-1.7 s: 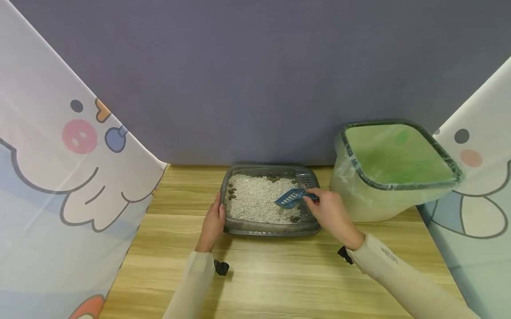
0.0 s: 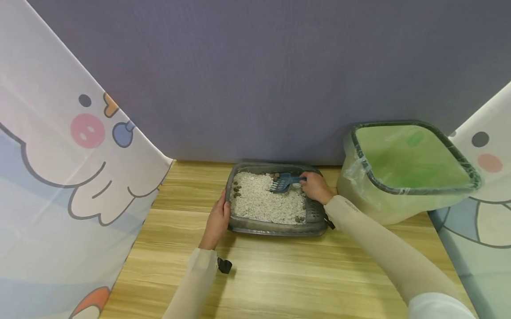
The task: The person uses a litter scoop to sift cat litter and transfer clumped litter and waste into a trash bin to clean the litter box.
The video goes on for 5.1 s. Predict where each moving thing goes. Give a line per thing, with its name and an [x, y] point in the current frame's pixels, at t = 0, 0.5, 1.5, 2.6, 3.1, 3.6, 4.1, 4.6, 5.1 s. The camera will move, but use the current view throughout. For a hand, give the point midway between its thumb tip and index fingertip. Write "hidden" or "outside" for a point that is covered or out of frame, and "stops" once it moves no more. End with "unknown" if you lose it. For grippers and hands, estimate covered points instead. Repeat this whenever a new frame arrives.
blue slotted litter scoop: [286, 182] [278, 180] [268, 185] [272, 183] [264, 183] [260, 184] [264, 180] [273, 176] [278, 175]
right hand: [302, 180] [292, 180] [278, 188] [286, 181] [279, 184] [274, 190] [283, 191] [293, 188] [298, 186]

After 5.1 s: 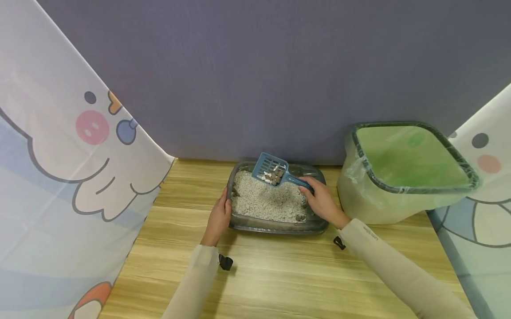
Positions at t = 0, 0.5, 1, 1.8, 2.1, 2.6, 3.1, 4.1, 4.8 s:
blue slotted litter scoop: [279, 174] [293, 162] [358, 139] [428, 144] [438, 133] [326, 173] [302, 200] [299, 216] [300, 216]
right hand: [299, 184] [319, 176] [390, 156] [468, 156] [474, 155] [353, 182] [306, 197] [289, 204] [290, 208]

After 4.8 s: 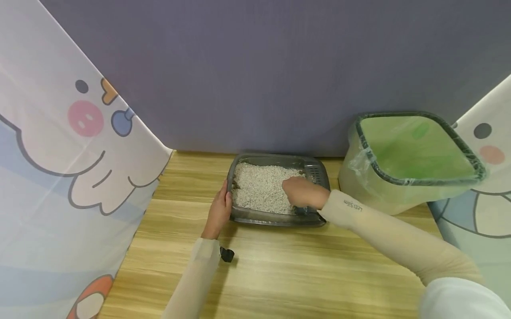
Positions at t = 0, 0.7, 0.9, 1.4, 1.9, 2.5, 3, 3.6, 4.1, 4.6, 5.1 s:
blue slotted litter scoop: [302, 209] [299, 203] [285, 205] [266, 205] [259, 201] [257, 196] [262, 187] [274, 175] [275, 176] [278, 176] [274, 180]
right hand: [292, 202] [309, 202] [297, 208] [274, 212] [268, 204] [267, 199] [278, 193] [290, 190] stops

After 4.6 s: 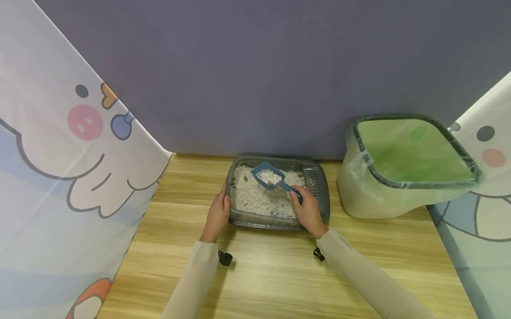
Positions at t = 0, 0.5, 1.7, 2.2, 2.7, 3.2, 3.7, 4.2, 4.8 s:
blue slotted litter scoop: [275, 179] [272, 183] [274, 179] [285, 170] [360, 146] [432, 144] [433, 144] [352, 154] [276, 201]
right hand: [291, 193] [289, 193] [291, 192] [306, 185] [394, 166] [471, 161] [482, 161] [388, 174] [287, 203]

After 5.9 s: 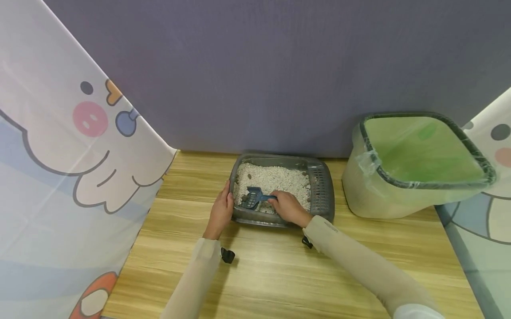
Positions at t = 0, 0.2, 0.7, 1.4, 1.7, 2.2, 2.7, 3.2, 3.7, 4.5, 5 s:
blue slotted litter scoop: [258, 198] [255, 187] [255, 185] [260, 190] [272, 178] [297, 164] [405, 125] [459, 139] [445, 125] [295, 178] [296, 179]
right hand: [268, 202] [268, 193] [267, 190] [276, 196] [290, 189] [321, 177] [444, 150] [509, 161] [487, 152] [301, 172] [279, 159]

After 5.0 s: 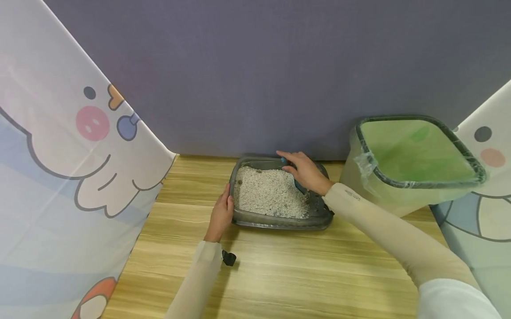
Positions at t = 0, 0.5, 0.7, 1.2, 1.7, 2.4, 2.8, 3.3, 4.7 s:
blue slotted litter scoop: [296, 180] [278, 171] [280, 175] [289, 170] [280, 174] [291, 180] [288, 178] [277, 169] [298, 205]
right hand: [280, 161] [271, 171] [275, 177] [281, 169] [274, 177] [275, 160] [272, 175] [271, 170] [300, 194]

